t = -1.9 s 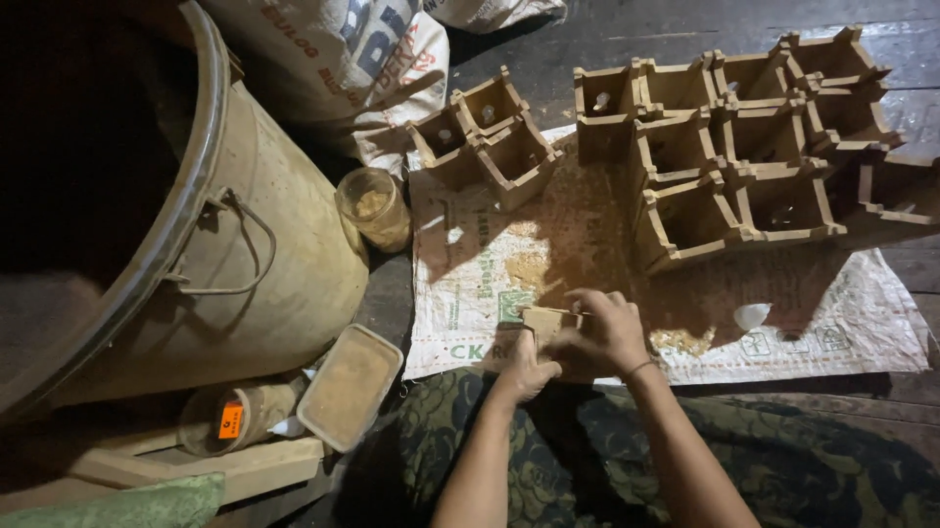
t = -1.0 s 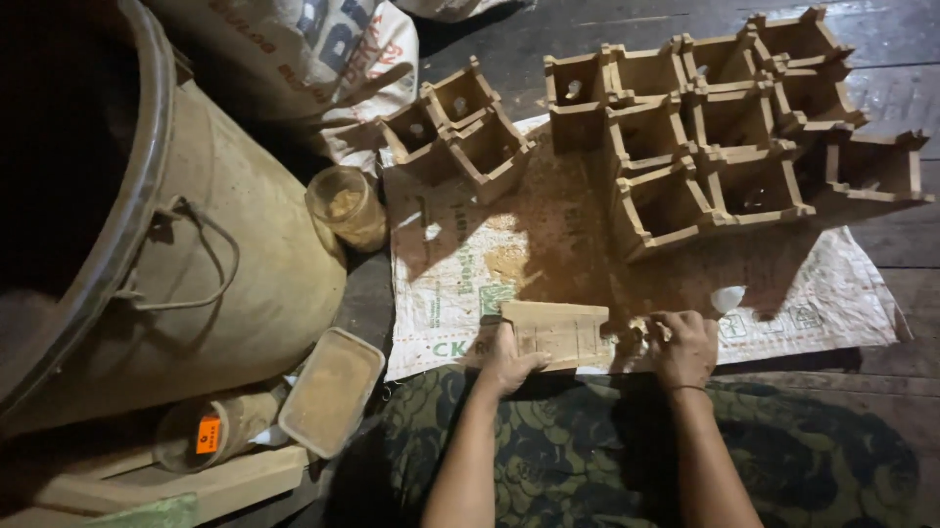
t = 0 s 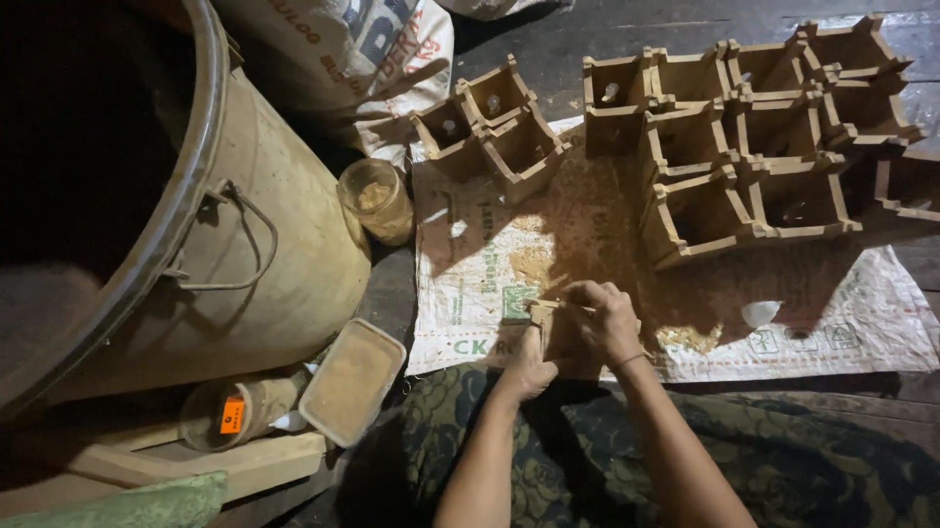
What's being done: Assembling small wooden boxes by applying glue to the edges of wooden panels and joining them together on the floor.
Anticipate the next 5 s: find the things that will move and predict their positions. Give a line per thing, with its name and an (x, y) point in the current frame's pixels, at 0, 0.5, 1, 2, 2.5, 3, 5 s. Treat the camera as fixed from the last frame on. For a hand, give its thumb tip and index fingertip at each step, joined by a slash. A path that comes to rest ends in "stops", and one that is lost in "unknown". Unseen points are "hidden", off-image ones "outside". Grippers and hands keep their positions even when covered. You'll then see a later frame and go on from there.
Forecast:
small tapered wooden box: (566, 334) (563, 333) (581, 339) (591, 360) (592, 348) stops
small white glue bottle: (761, 311) (761, 311) (761, 311) (712, 331) (590, 357) (577, 367) (592, 358)
left hand: (547, 370)/(544, 339) (545, 370)/(544, 327) (578, 362)/(546, 322) (593, 381)/(563, 358) (601, 380)/(567, 350) (593, 357)/(593, 347) (601, 371)/(570, 361)
right hand: (570, 308)/(569, 299) (565, 297)/(560, 290) (663, 316)/(667, 303) (695, 339)/(712, 321) (597, 369)/(597, 348) (579, 367)/(578, 354) (595, 361)/(591, 350)

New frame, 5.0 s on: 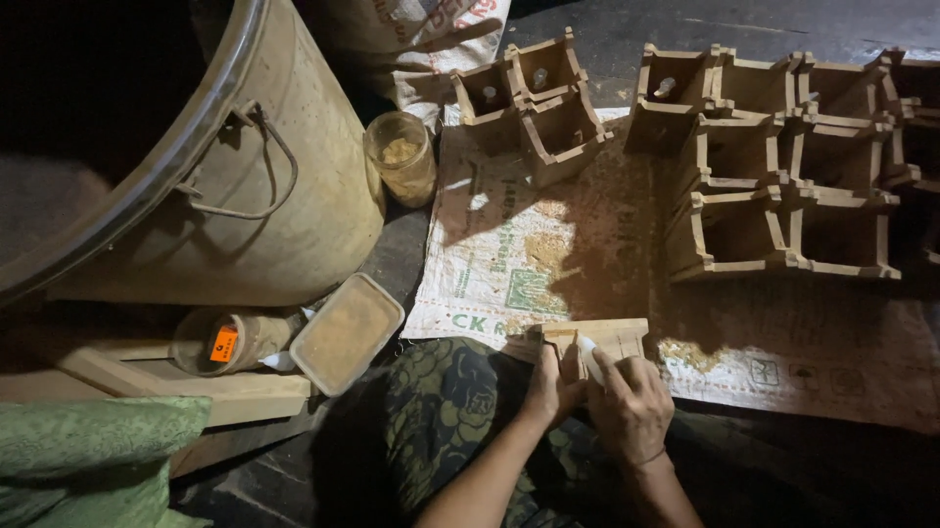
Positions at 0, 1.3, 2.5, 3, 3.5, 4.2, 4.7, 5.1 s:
small tapered wooden box: (593, 348) (588, 352) (528, 265) (497, 265) (520, 270) (554, 289) stops
small white glue bottle: (593, 359) (638, 356) (755, 346) (754, 348) (755, 335) stops
left hand: (596, 373)/(566, 357) (594, 377)/(568, 349) (540, 307)/(520, 295) (505, 284)/(458, 265) (506, 279)/(481, 258) (532, 289)/(518, 296) (532, 291)/(521, 297) (533, 293)/(526, 289)
right hand: (594, 363)/(594, 351) (636, 352)/(640, 347) (727, 348)/(748, 341) (751, 358)/(762, 341) (640, 335)/(635, 324) (622, 331)/(619, 320) (589, 318)/(597, 308) (593, 315)/(597, 312)

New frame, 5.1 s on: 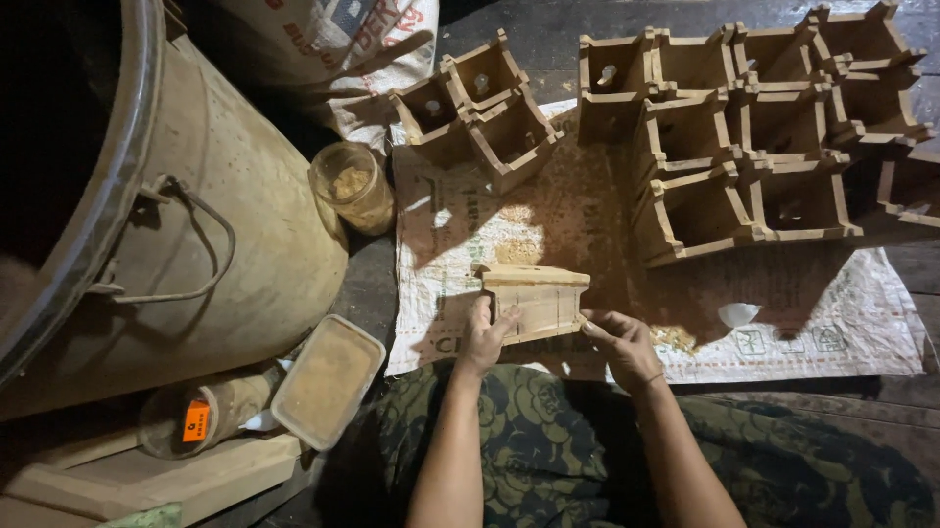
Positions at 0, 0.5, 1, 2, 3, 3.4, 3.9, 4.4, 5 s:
left hand: (510, 309)/(504, 304) (508, 313)/(505, 306) (511, 313)/(505, 295) (506, 303)/(491, 285) (494, 298)/(489, 288) (492, 300)/(488, 287) (488, 296)/(489, 286) (487, 298)/(491, 284) (481, 303)/(487, 281)
right hand: (575, 321)/(579, 316) (580, 345)/(596, 310) (564, 353)/(563, 324) (559, 333)/(554, 322) (590, 343)/(590, 334) (606, 354)/(612, 335) (554, 323)/(552, 324) (532, 349)/(532, 327) (568, 340)/(566, 332)

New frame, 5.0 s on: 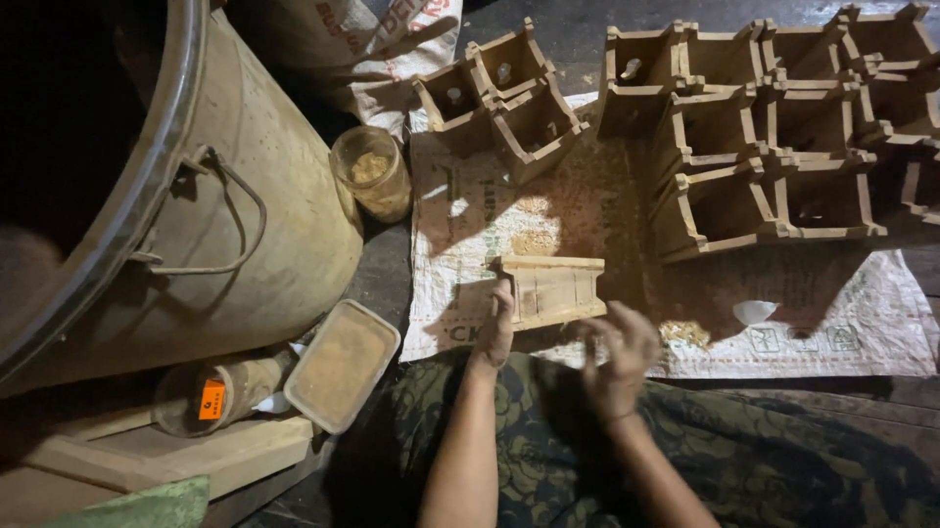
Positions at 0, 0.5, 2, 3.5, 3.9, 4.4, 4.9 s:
right hand: (583, 330)/(583, 322) (614, 340)/(620, 331) (555, 347)/(536, 332) (586, 337)/(561, 322) (550, 348)/(525, 326) (613, 339)/(614, 324) (630, 337)/(627, 323)

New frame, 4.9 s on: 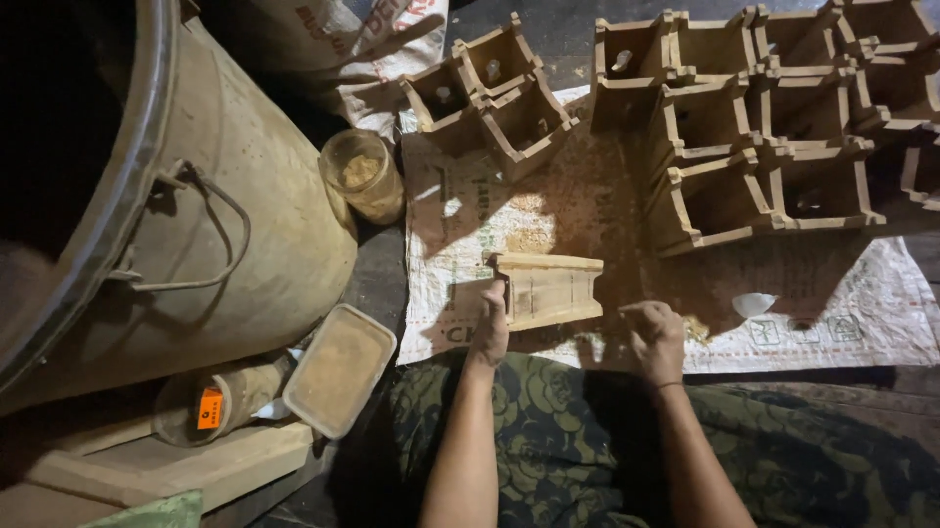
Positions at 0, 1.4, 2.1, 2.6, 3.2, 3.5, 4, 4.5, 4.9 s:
small white glue bottle: (754, 304) (754, 304) (581, 339) (543, 343) (544, 341) (542, 341) (553, 340) (569, 336) (583, 334)
right hand: (628, 333)/(625, 319) (726, 318)/(781, 320) (581, 347)/(589, 328) (549, 348)/(550, 334) (549, 346)/(547, 333) (548, 345)/(546, 332) (561, 344)/(558, 331) (572, 337)/(572, 333) (580, 334)/(588, 329)

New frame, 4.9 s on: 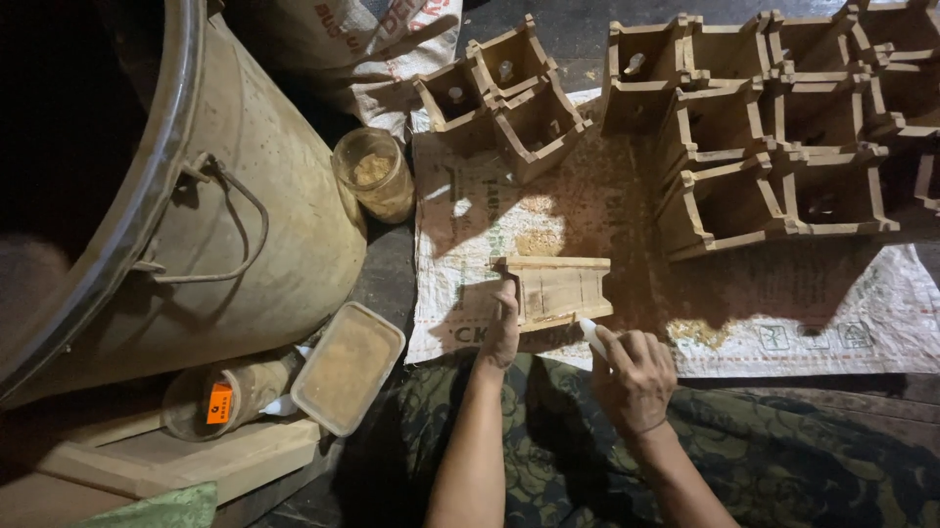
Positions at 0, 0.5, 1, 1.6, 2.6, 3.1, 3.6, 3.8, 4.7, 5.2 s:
small white glue bottle: (593, 336) (609, 334) (622, 335) (722, 317) (767, 311) stops
left hand: (498, 294)/(508, 277) (498, 294)/(508, 277) (497, 294)/(508, 275) (497, 297)/(507, 275) (501, 298)/(512, 274) (504, 301)/(522, 275) (510, 303)/(528, 275) (509, 315)/(527, 281) (497, 297)/(511, 270) (497, 298)/(519, 271)
right hand: (591, 336)/(598, 331) (609, 333)/(612, 328) (628, 335)/(625, 329) (714, 331)/(735, 322) (656, 337)/(666, 324) (638, 342)/(646, 342) (550, 328)/(539, 324) (563, 342)/(538, 327) (648, 349)/(649, 338) (567, 324)/(573, 326)

